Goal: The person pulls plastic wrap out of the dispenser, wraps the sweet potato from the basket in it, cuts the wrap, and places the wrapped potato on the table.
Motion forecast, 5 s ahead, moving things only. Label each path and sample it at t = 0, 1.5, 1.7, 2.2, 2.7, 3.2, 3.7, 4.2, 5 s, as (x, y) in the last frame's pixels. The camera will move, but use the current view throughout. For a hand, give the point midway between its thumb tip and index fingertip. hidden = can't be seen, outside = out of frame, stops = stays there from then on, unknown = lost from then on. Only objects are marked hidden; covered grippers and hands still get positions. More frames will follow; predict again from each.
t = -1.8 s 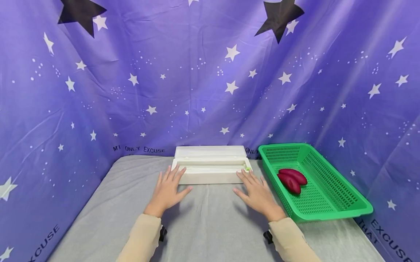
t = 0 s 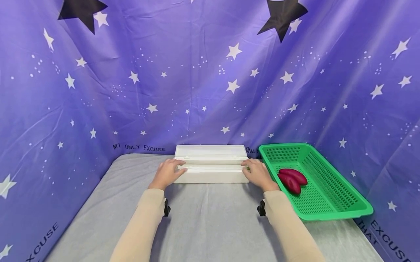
clear plastic wrap sheet: (211, 167) (212, 165) (213, 164) (213, 163) (213, 161) (214, 159) (213, 157) (213, 155) (214, 152)
left hand: (189, 167) (187, 163) (187, 162) (186, 161) (186, 158) (185, 155) (184, 151) (183, 149) (181, 144)
right hand: (246, 167) (245, 166) (246, 165) (246, 166) (247, 162) (248, 159) (250, 155) (252, 151) (255, 146)

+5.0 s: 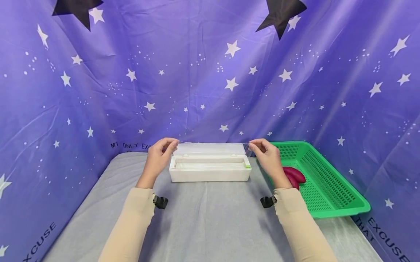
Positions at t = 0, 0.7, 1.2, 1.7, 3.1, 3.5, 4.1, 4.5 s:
clear plastic wrap sheet: (212, 151) (213, 147) (213, 145) (213, 143) (214, 149) (213, 157) (213, 168) (214, 178)
left hand: (179, 143) (176, 136) (176, 132) (174, 128) (174, 136) (177, 147) (179, 162) (184, 179)
right hand: (253, 144) (257, 138) (260, 135) (262, 131) (264, 138) (259, 149) (257, 162) (251, 179)

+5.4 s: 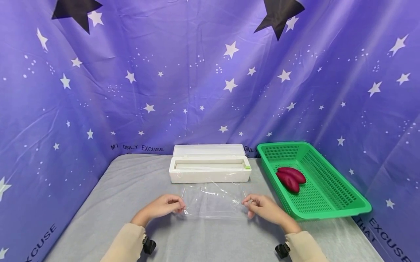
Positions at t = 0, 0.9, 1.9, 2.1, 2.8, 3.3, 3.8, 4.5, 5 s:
clear plastic wrap sheet: (213, 199) (213, 205) (215, 208) stops
left hand: (186, 209) (183, 229) (186, 218) (188, 210) (195, 197) (203, 191) (208, 190) (213, 188) (221, 188)
right hand: (247, 207) (248, 228) (246, 213) (248, 206) (265, 180) (278, 166) (286, 165) (291, 174) (294, 179)

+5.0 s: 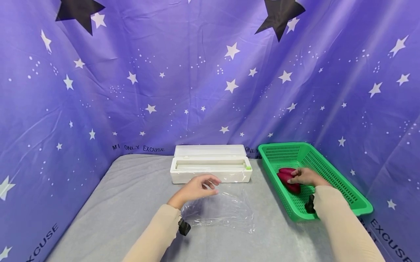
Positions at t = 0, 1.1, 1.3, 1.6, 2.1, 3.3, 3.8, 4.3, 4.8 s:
purple sweet potato: (289, 181) (288, 177) (287, 173) (286, 170) (283, 164) (260, 168) (248, 177) (241, 178) (232, 180)
left hand: (222, 188) (231, 188) (232, 188) (232, 188) (234, 187) (244, 181) (246, 177) (241, 178) (231, 179)
right hand: (295, 179) (296, 181) (296, 177) (296, 175) (292, 167) (268, 171) (256, 179) (250, 181) (243, 184)

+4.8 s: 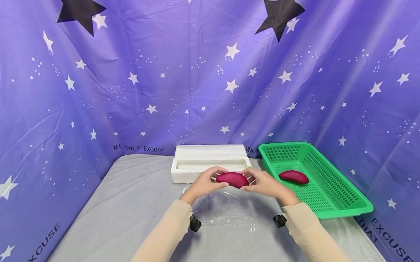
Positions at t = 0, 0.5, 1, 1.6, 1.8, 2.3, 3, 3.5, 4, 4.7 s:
clear plastic wrap sheet: (219, 207) (219, 207) (219, 207) (219, 207) (219, 207) (219, 207) (219, 207) (216, 199) (216, 197) (215, 195)
purple sweet potato: (232, 180) (224, 186) (220, 197) (218, 209) (217, 212) (216, 212) (216, 212) (216, 212) (216, 212) (216, 207)
left hand: (231, 179) (223, 186) (218, 197) (214, 212) (213, 215) (211, 215) (202, 224) (199, 231) (199, 223) (203, 207)
right hand: (244, 183) (235, 189) (230, 200) (227, 213) (226, 215) (228, 215) (239, 222) (238, 230) (239, 225) (237, 207)

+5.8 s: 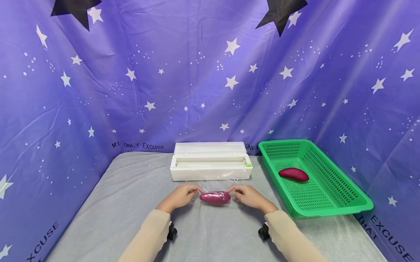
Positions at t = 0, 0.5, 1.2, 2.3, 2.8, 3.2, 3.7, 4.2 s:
purple sweet potato: (215, 197) (215, 196) (215, 196) (213, 196) (213, 195) (213, 193) (212, 190) (213, 189)
left hand: (203, 193) (202, 192) (215, 199) (215, 198) (213, 196) (211, 193) (211, 192) (214, 193)
right hand: (233, 194) (232, 194) (232, 195) (220, 195) (221, 198) (221, 194) (220, 192) (220, 190)

